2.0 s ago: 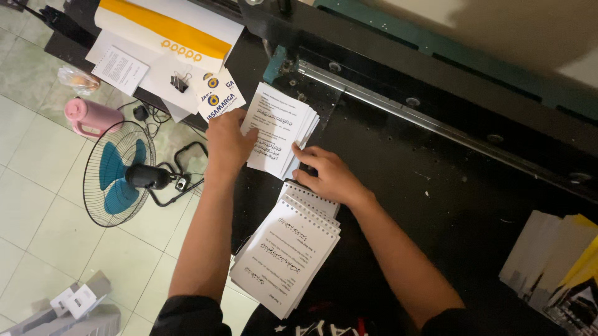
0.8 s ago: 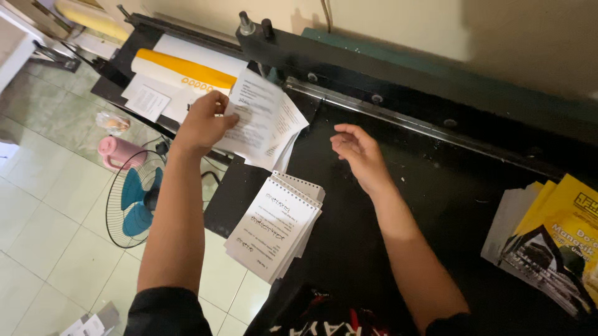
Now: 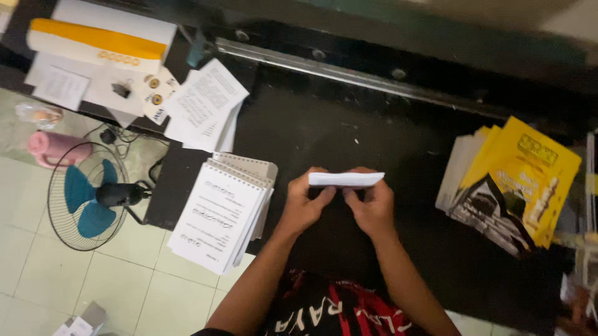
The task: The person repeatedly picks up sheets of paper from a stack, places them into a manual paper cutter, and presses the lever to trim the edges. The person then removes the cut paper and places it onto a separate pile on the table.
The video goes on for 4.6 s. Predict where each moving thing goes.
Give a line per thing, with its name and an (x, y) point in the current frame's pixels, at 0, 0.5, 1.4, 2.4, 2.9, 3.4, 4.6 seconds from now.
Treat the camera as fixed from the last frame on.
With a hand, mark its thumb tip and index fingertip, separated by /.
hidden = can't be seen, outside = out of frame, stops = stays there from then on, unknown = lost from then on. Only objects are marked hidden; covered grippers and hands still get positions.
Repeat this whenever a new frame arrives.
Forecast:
bundle of printed white pages: (346, 179) (351, 188) (304, 119) (283, 90) (284, 89) (286, 98) (246, 222)
left hand: (335, 194)/(333, 186) (339, 194)/(328, 189) (320, 242)/(313, 223) (311, 248)/(314, 227) (314, 249)/(314, 225) (317, 248)/(315, 228) (259, 288)/(221, 236)
right hand: (347, 195)/(354, 179) (348, 192)/(350, 188) (317, 149)/(330, 127) (287, 113)/(303, 98) (289, 114)/(305, 100) (294, 129)/(311, 110) (324, 223)/(318, 188)

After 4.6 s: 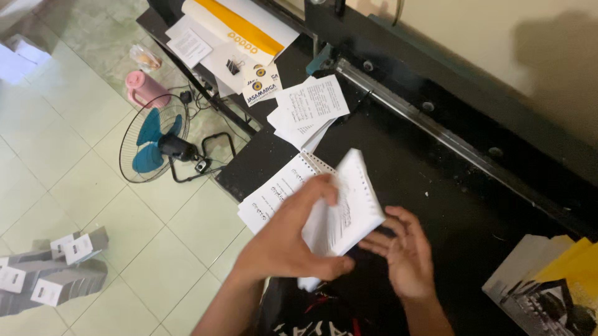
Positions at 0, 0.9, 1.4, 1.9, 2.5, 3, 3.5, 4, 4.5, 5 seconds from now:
bundle of printed white pages: (344, 213) (289, 201) stops
bundle of printed white pages: (310, 106) (313, 109) (311, 113) (310, 113) (306, 105) (435, 211) (406, 250) (405, 262) (402, 226) (390, 158)
left hand: (346, 270)/(335, 213) (306, 91)/(293, 67) (289, 106)/(283, 90) (293, 103)/(292, 96) (290, 100)/(289, 90) (391, 201)/(389, 187) (393, 252)/(391, 249) (395, 261)/(390, 253) (388, 247)/(394, 233) (370, 265)/(367, 250)
right hand: (394, 248)/(391, 216) (335, 119)/(344, 123) (330, 135)/(333, 126) (320, 135)/(322, 121) (340, 128)/(337, 122) (417, 229)/(448, 190) (396, 262)/(402, 254) (398, 266)/(403, 264) (404, 262)/(440, 246) (392, 185)/(418, 174)

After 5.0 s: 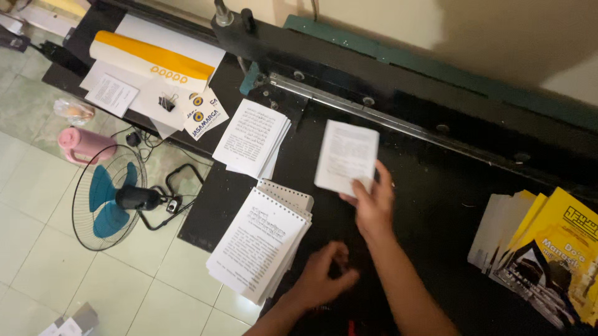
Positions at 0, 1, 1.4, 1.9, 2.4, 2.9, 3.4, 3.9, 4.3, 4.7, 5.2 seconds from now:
bundle of printed white pages: (347, 159) (327, 126) (327, 126) (326, 126) (379, 198) (357, 279) (260, 237) (259, 248) stops
bundle of printed white pages: (250, 137) (250, 137) (250, 137) (250, 137) (250, 137) (250, 137) (250, 137) (250, 137) (253, 136) (252, 135) (251, 119)
left hand: (356, 278)/(349, 264) (352, 290)/(351, 268) (351, 285)/(344, 270) (354, 289)/(347, 270) (344, 289)/(349, 278) (321, 333)/(379, 282) (299, 281)/(254, 240) (227, 140)/(213, 127) (236, 136)/(233, 128) (235, 138)/(228, 128) (229, 136)/(233, 124)
right hand: (356, 188)/(376, 169) (329, 147)/(349, 135) (328, 146)/(347, 133) (329, 147)/(348, 134) (383, 238)/(416, 211) (381, 319)/(406, 273) (382, 239)/(375, 231) (295, 183)/(296, 159) (271, 176)/(271, 149) (274, 176)/(269, 149) (322, 162)/(335, 130)

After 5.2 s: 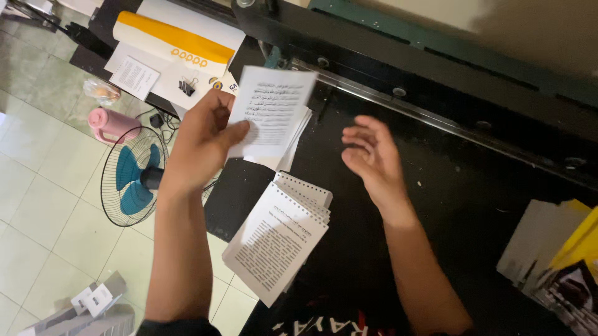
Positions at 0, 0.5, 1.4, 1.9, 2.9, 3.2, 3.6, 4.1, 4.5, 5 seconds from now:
bundle of printed white pages: (269, 112) (410, 233) (392, 209) (355, 139) (351, 116) (352, 118) (354, 131) (423, 230) (377, 285) (279, 225)
left hand: (246, 131)/(250, 117) (396, 248)/(398, 234) (384, 238)/(383, 221) (369, 283)/(361, 264) (368, 278)/(357, 260) (367, 280)/(358, 259) (367, 283)/(358, 256) (363, 302)/(390, 265) outside/(355, 284) (310, 279)/(268, 238)
right hand: (344, 159)/(360, 124) (400, 253)/(406, 242) (409, 253)/(438, 227) (364, 170)/(382, 153) (352, 139)/(372, 130) (353, 138)/(371, 129) (356, 161)/(380, 144) (433, 279)/(472, 253) (409, 335)/(428, 278) (387, 219)/(385, 213)

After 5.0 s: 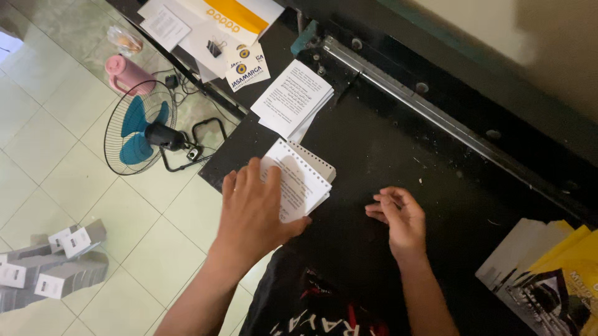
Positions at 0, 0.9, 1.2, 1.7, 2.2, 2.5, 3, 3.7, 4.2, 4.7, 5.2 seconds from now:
bundle of printed white pages: (285, 185) (281, 203) stops
bundle of printed white pages: (292, 99) (296, 99) (296, 96) (298, 96) (300, 67) (391, 123) (367, 157) (282, 104) (193, 77) (337, 152) (391, 229)
thin bunch of printed white sheets: hidden hidden hidden hidden hidden hidden (406, 132) (316, 99) (303, 83) (302, 97) (302, 97)
left hand: (308, 233)/(276, 186) (278, 94)/(275, 86) (276, 96)/(273, 89) (275, 96)/(270, 87) (272, 77)/(271, 67) (344, 140)/(346, 119) (339, 156)/(351, 132) (263, 112)/(283, 90) (190, 103)/(188, 82) (296, 168)/(292, 146) (383, 229)/(378, 219)
right hand: (387, 203)/(386, 198) (309, 134)/(311, 112) (308, 136)/(309, 113) (308, 138)/(309, 115) (358, 119)/(362, 106) (402, 168)/(401, 135) (415, 205)/(366, 165) (303, 129)/(296, 101) (313, 94)/(315, 83) (358, 207)/(397, 137) (382, 236)/(386, 231)

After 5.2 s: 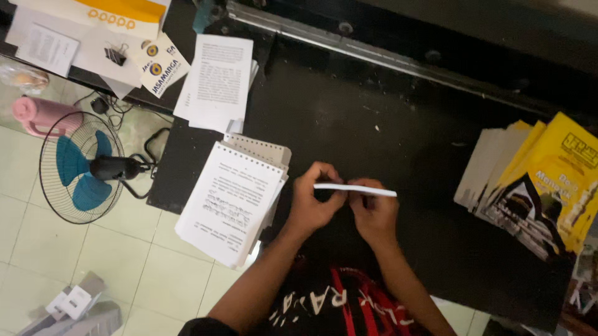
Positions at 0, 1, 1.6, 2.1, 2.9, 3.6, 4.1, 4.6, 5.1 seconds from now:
bundle of printed white pages: (355, 189) (342, 162) (302, 74) (308, 73) (308, 69) (376, 148) (346, 232) (239, 199) (246, 221)
left hand: (345, 195)/(337, 187) (337, 186)/(333, 180) (339, 253)/(336, 223) (337, 254)/(331, 227) (338, 248)/(333, 227) (323, 231)/(340, 224) (300, 320)/(330, 212) (274, 244)/(226, 203) (192, 74)/(162, 70)
right hand: (351, 199)/(352, 193) (359, 193)/(376, 160) (303, 98)/(323, 79) (305, 89)/(327, 71) (307, 89)/(329, 70) (382, 197)/(422, 158) (373, 277)/(388, 213) (349, 171)/(342, 168) (251, 96)/(260, 91)

